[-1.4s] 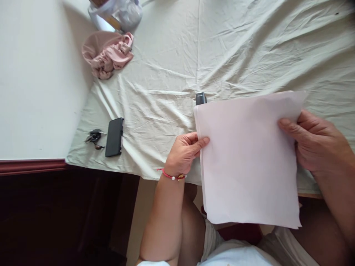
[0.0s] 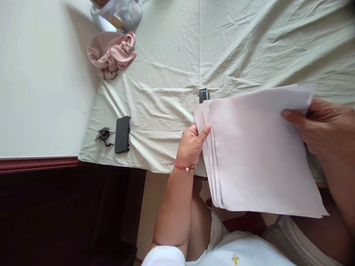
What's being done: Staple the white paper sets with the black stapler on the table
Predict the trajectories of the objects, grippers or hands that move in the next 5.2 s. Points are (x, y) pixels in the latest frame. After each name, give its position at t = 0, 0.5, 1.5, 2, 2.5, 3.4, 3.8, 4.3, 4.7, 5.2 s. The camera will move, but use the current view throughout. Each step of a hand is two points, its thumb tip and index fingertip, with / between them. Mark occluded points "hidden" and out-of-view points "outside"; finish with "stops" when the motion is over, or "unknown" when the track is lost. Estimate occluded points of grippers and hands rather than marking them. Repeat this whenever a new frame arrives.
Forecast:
stack of white paper sheets: (258, 152) (262, 151) (265, 150) (266, 149) (264, 148) (260, 150) (253, 133) (258, 139) (257, 138) (261, 129)
left hand: (214, 123)/(213, 122) (217, 128)/(219, 129) (219, 136)/(220, 131) (218, 134)/(219, 133) (222, 128)/(221, 128) (227, 129)/(222, 127) (215, 123)/(215, 120) (229, 125)/(226, 113) (220, 117)/(220, 113) (221, 115)/(225, 120)
right hand: (281, 113)/(284, 102) (284, 110)/(288, 101) (288, 110)/(291, 103) (288, 108)/(295, 104) unknown

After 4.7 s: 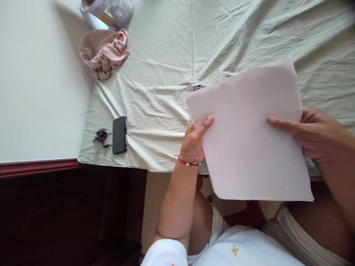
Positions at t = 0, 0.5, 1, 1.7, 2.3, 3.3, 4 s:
stack of white paper sheets: (252, 134) (256, 125) (260, 148) (260, 148) (269, 157) (264, 158) (266, 163)
left hand: (213, 114)/(214, 110) (215, 111)/(220, 117) (208, 114)/(207, 106) (215, 118)/(204, 107) (203, 116)/(206, 116) (198, 119)/(196, 115) (192, 106)/(193, 113)
right hand: (267, 121)/(265, 122) (278, 105)/(274, 108) (267, 124)/(269, 129) (264, 125)/(268, 133) (271, 125)/(272, 136) unknown

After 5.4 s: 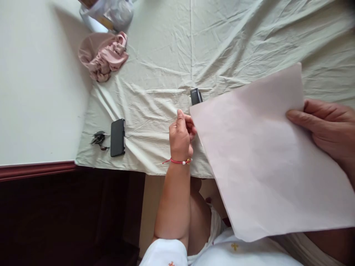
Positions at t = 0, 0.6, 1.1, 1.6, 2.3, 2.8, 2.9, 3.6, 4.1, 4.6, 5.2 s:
stack of white paper sheets: (273, 155) (259, 155) (260, 153) (259, 154) (254, 149) (252, 147) (253, 147) (249, 149) (245, 134) (246, 137) (241, 155)
right hand: (284, 115)/(278, 111) (272, 119)/(271, 116) (278, 117)/(281, 115) (280, 116)/(286, 111) (277, 110)/(282, 93) (286, 103)/(291, 99) (286, 103)/(290, 101) (280, 105)/(280, 101) (266, 116)/(263, 111) (264, 124)/(263, 125) (260, 139)/(256, 137)

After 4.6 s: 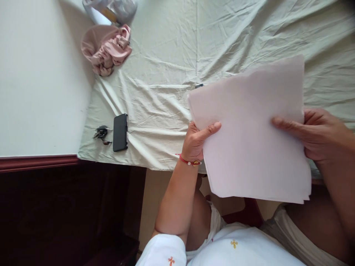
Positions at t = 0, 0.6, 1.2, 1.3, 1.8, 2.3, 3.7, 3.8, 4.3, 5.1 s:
stack of white paper sheets: (253, 134) (248, 151) (258, 128) (259, 128) (254, 120) (246, 123) (260, 102) (258, 104) (262, 74) (256, 77)
left hand: (224, 120)/(216, 103) (198, 109)/(197, 111) (214, 111)/(213, 105) (220, 114)/(221, 112) (218, 113)/(221, 118) unknown
right hand: (272, 121)/(270, 122) (267, 136)/(262, 135) (279, 112)/(277, 112) (280, 110)/(279, 109) (284, 103)/(284, 101) (282, 112)/(283, 111) (279, 114)/(281, 104) (277, 114)/(278, 109) unknown

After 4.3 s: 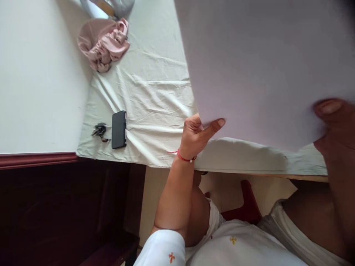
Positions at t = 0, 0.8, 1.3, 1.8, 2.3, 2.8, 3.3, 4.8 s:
stack of white paper sheets: (265, 66) (259, 71) (254, 121) (269, 139) (272, 151) (278, 166) (281, 161) (285, 158)
left hand: (225, 120)/(222, 119) (221, 117)/(222, 118) (201, 104)/(205, 105) (216, 109)/(212, 102) (213, 113)/(208, 106) (200, 118)/(195, 113) (199, 115)/(197, 109) (207, 102)/(200, 122)

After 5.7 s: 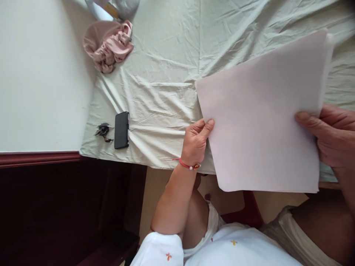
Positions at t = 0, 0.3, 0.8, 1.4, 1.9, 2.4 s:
stack of white paper sheets: (264, 120) (263, 132) (266, 133) (268, 128) stops
left hand: (217, 119)/(221, 118) (219, 120)/(216, 118) (218, 118)/(213, 118) (204, 113)/(207, 119) (214, 116)/(214, 114) (213, 116)/(215, 114)
right hand: (295, 115)/(295, 106) (282, 117)/(288, 111) (293, 113)/(297, 103) (293, 110)/(302, 100) (295, 109)/(306, 94) (298, 106)/(308, 93)

